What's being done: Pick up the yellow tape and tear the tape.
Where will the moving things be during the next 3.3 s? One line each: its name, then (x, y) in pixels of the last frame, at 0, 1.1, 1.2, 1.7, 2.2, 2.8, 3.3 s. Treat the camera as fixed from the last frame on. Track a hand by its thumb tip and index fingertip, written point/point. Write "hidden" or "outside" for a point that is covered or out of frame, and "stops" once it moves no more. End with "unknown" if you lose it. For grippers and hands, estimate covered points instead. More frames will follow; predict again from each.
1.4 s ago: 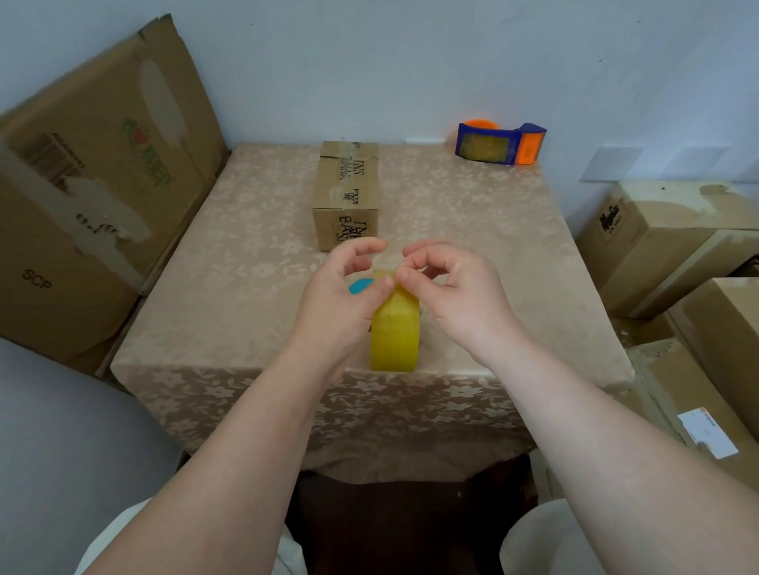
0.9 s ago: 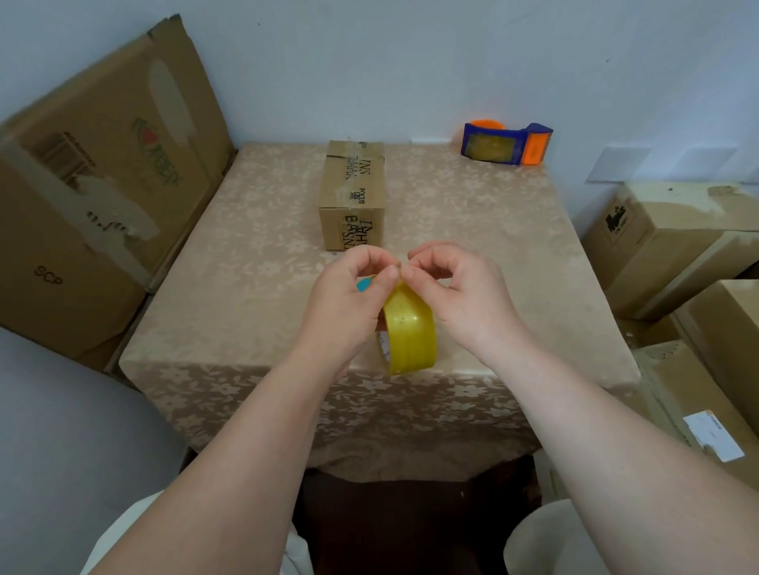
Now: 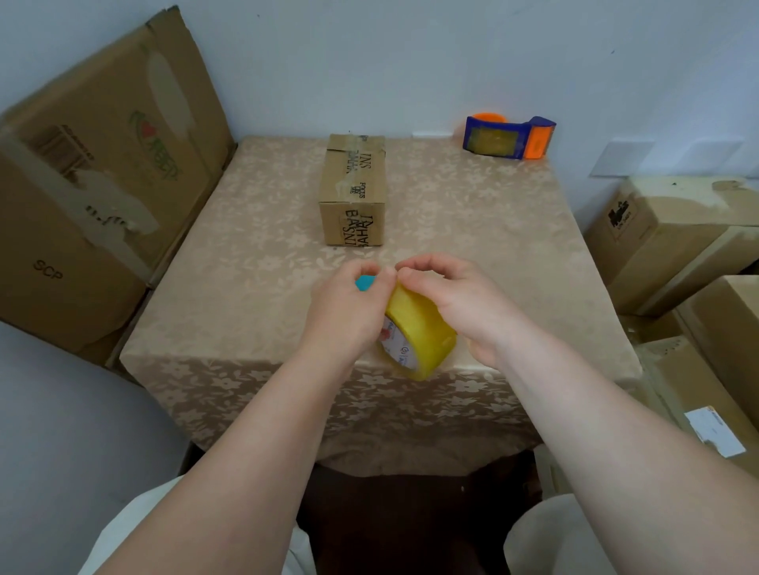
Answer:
yellow tape roll: (416, 333) (442, 314) (451, 309) (490, 254) (513, 170) (508, 177) (508, 177)
small blue cutter: (365, 283) (365, 283) (365, 283) (365, 283) (365, 283) (365, 283) (457, 206)
left hand: (393, 260)/(394, 262) (408, 271)/(420, 263) (412, 268)/(428, 259) (430, 231)/(443, 211) (443, 187)/(454, 180) (394, 225)/(407, 227) (419, 205)/(430, 202)
right hand: (394, 269)/(390, 268) (437, 258)/(433, 254) (449, 255)/(443, 251) (479, 245)/(489, 208) (517, 193)/(501, 194) (378, 266)/(391, 266) (450, 199)/(457, 194)

